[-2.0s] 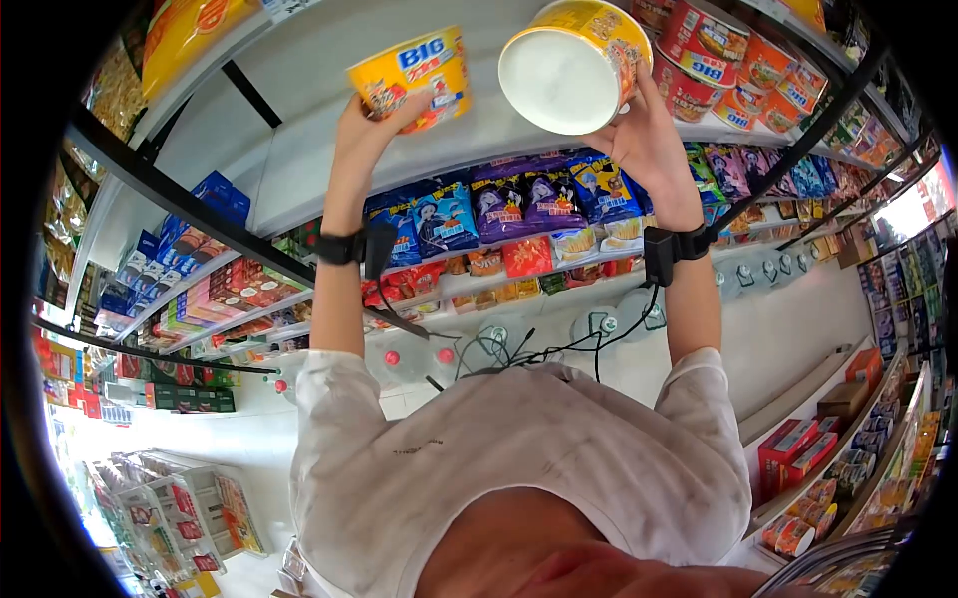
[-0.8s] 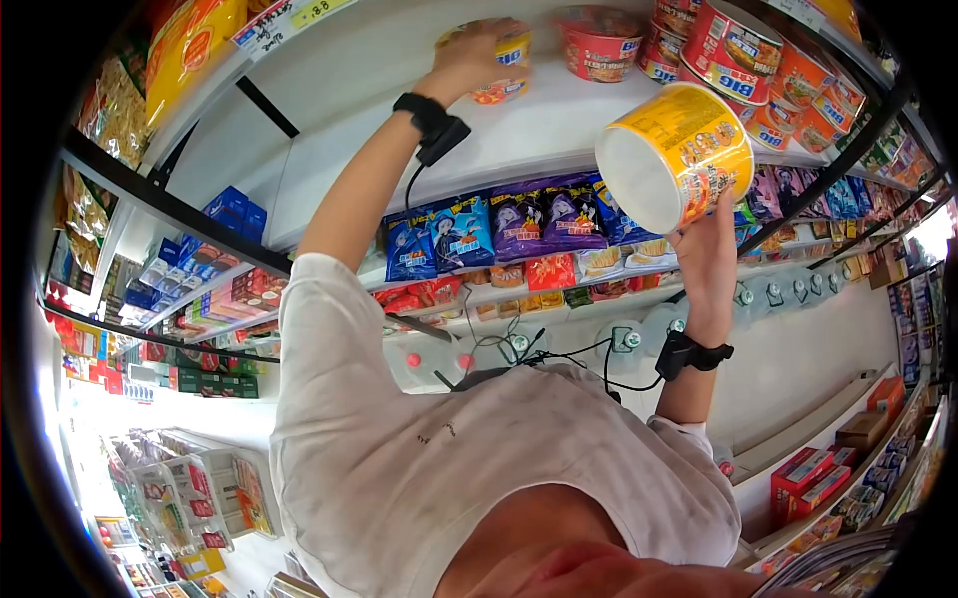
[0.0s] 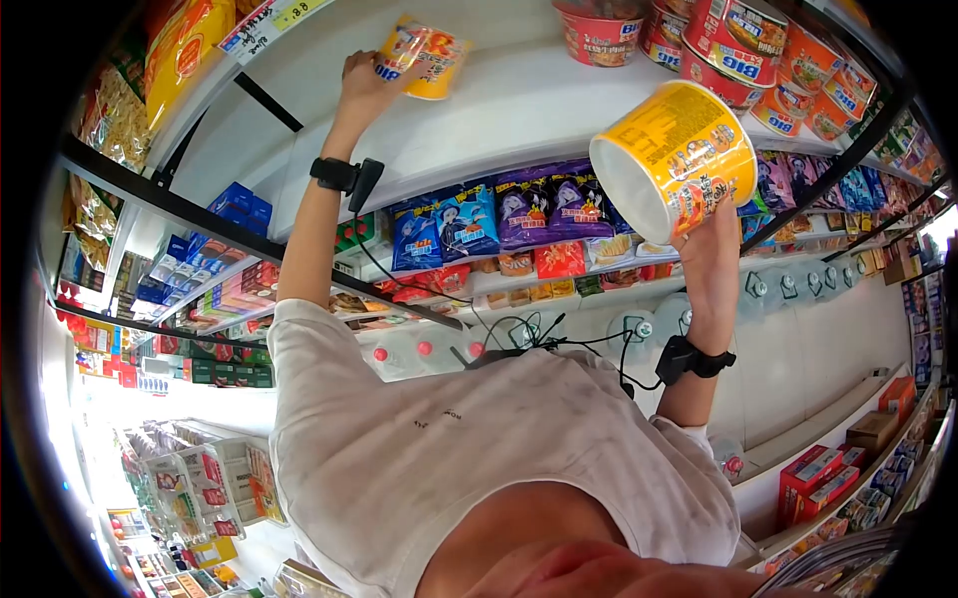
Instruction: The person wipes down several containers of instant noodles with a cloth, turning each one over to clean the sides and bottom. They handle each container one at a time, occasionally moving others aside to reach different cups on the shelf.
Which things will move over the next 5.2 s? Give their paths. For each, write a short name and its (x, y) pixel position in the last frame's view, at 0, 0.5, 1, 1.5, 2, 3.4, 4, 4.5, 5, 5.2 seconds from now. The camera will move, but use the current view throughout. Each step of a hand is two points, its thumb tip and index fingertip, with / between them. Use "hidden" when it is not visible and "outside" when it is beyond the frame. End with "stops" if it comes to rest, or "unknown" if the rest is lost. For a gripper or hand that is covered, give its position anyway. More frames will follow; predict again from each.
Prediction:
yellow BIG instant noodle cup: (424, 60) (475, 60) (501, 61) (503, 61) (502, 56) (496, 54) (496, 54) (496, 54) hidden hidden
yellow BIG instant noodle cup: (674, 161) (638, 145) (520, 19) (474, 6) (478, 4) outside (479, 8) (479, 8) hidden hidden
left hand: (418, 72)/(376, 54) (480, 85)/(444, 51) (504, 74)/(460, 47) (506, 78)/(458, 52) (510, 71)/(470, 51) (283, 342)/(288, 331) (355, 287)/(365, 279) (679, 252)/(679, 256) (885, 329)/(878, 333) (900, 327)/(894, 331)
right hand: (728, 197)/(707, 172) (685, 179)/(682, 155) (523, 39)/outside (472, 7)/outside (475, 8)/outside (471, 33)/(500, 7) (504, 120)/(532, 61) (862, 470)/(867, 455) (833, 544)/(834, 537) (842, 545)/(842, 538)

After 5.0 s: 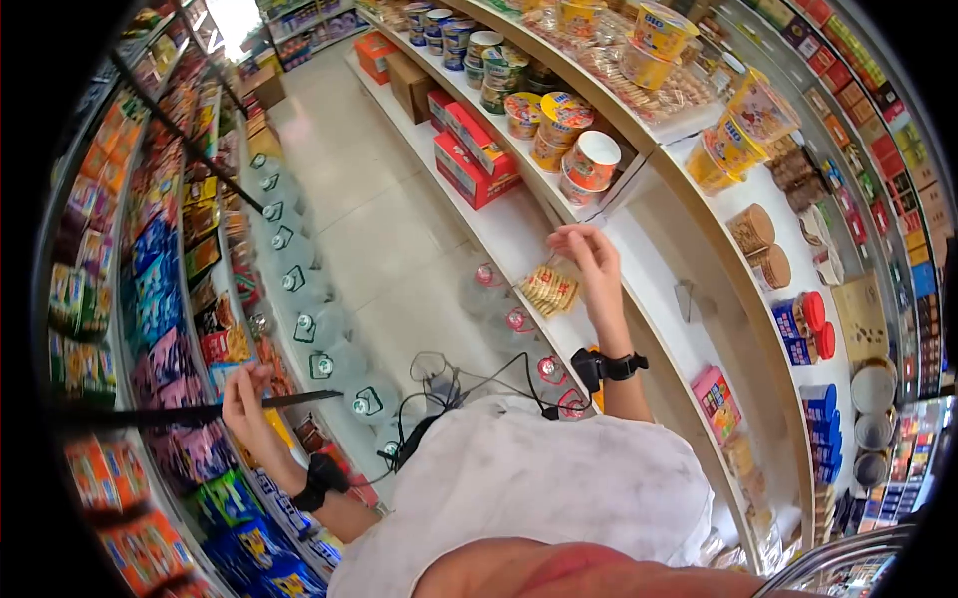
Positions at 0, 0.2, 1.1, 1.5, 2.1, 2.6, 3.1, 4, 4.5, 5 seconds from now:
yellow BIG instant noodle cup: hidden hidden outside outside outside (396, 4) outside outside (572, 63) (568, 54)
yellow BIG instant noodle cup: (578, 16) (578, 16) (578, 16) (578, 16) (578, 16) (578, 16) (578, 16) (578, 16) (588, 9) outside
left hand: (240, 371)/(253, 366) (227, 292)/(240, 287) (338, 46)/(344, 58) (360, 20)/(365, 29) outside outside outside outside (580, 15)/outside outside
right hand: (574, 234)/(562, 231) (573, 194)/(560, 194) (546, 23)/(572, 20) outside outside outside outside/(438, 0) outside (551, 60)/(594, 77) (545, 47)/(583, 65)

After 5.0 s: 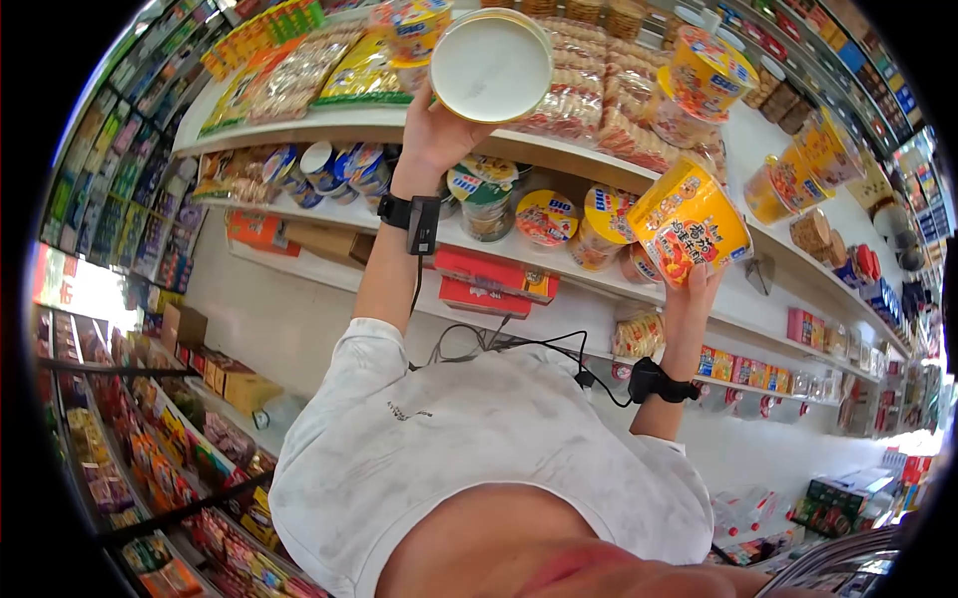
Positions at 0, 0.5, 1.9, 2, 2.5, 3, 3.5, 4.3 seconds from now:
yellow BIG instant noodle cup: (689, 224) (639, 212) (549, 25) stops
yellow BIG instant noodle cup: (491, 66) (494, 72) (534, 79) stops
yellow noodle cup with green cartoon panel: (412, 25) (412, 25) (411, 19) (410, 22) (328, 95) (267, 173) (234, 253) (245, 348)
yellow noodle cup with pink panel: (415, 70) (415, 70) (415, 70) (415, 70) (415, 70) (409, 61) (376, 70) (405, 189)
left hand: (430, 73)/(475, 67) (448, 75)/(453, 67) (440, 38)/(385, 27) (439, 32)/(393, 24) (283, 105)/(332, 85) (222, 202)/(269, 166) (222, 278)/(230, 264) (227, 391)/(238, 353)
right hand: (698, 263)/(714, 236) (648, 244)/(665, 222) (519, 61)/(597, 22) (523, 59)/(604, 24) (498, 80)/(524, 47) (394, 85)/(416, 37) (399, 55)/(393, 64) (417, 210)/(419, 185)

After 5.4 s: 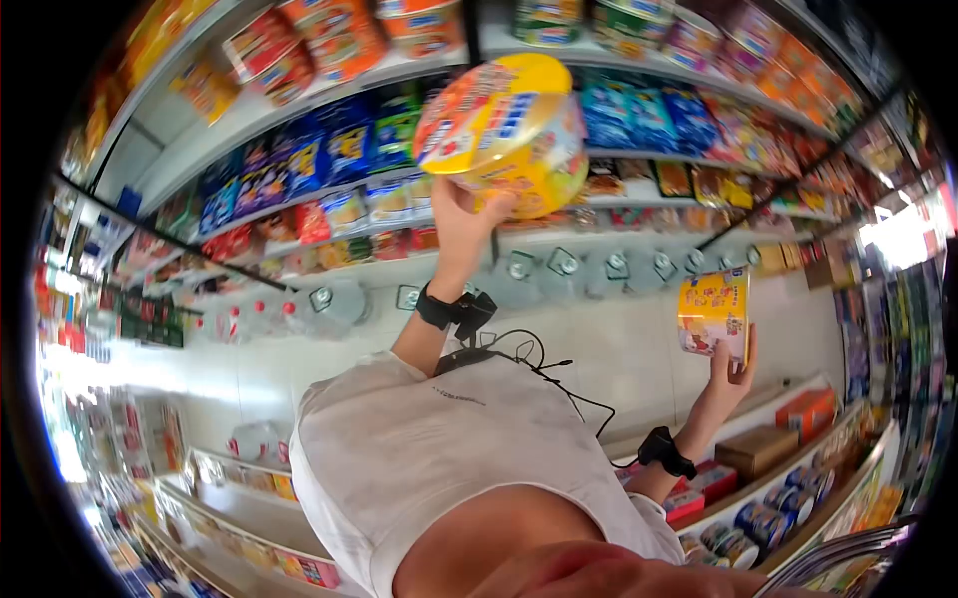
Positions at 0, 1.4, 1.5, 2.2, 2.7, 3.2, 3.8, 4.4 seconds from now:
yellow noodle cup with green cartoon panel: (504, 138) (135, 156) (147, 137) (164, 131) (153, 145) (168, 122) (182, 113) (139, 128)
yellow noodle cup with pink panel: (714, 312) (547, 227) (499, 229) (378, 252) (341, 255) (215, 238) (201, 233) (192, 190)
left hand: (493, 184)/(456, 142) (161, 153)/(137, 163) (171, 136)/(147, 146) (185, 136)/(152, 147) (155, 153)/(123, 152) (164, 125)/(161, 111) (173, 113)/(177, 100) (129, 182)/(139, 153)
right hand: (710, 327)/(739, 310) (572, 276)/(617, 210) (510, 278)/(565, 212) (335, 314)/(407, 244) (309, 300)/(357, 239) (182, 274)/(202, 226) (173, 264)/(191, 218) (169, 214)/(189, 165)

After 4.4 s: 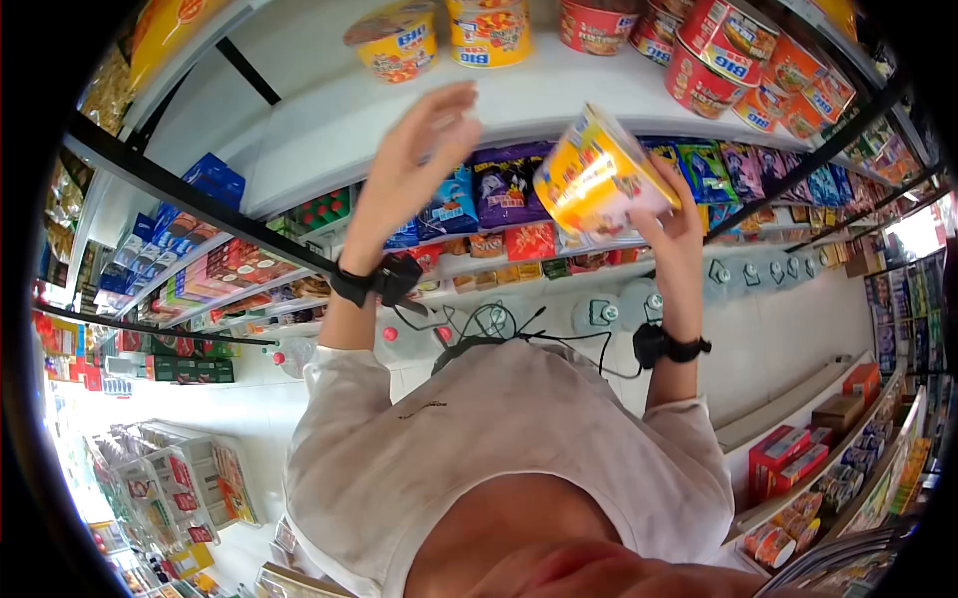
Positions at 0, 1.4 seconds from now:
yellow noodle cup with pink panel: (603, 179) (443, 120)
left hand: (473, 128)/(464, 83) (433, 175)/(367, 83)
right hand: (632, 212)/(657, 161) (529, 106)/(478, 103)

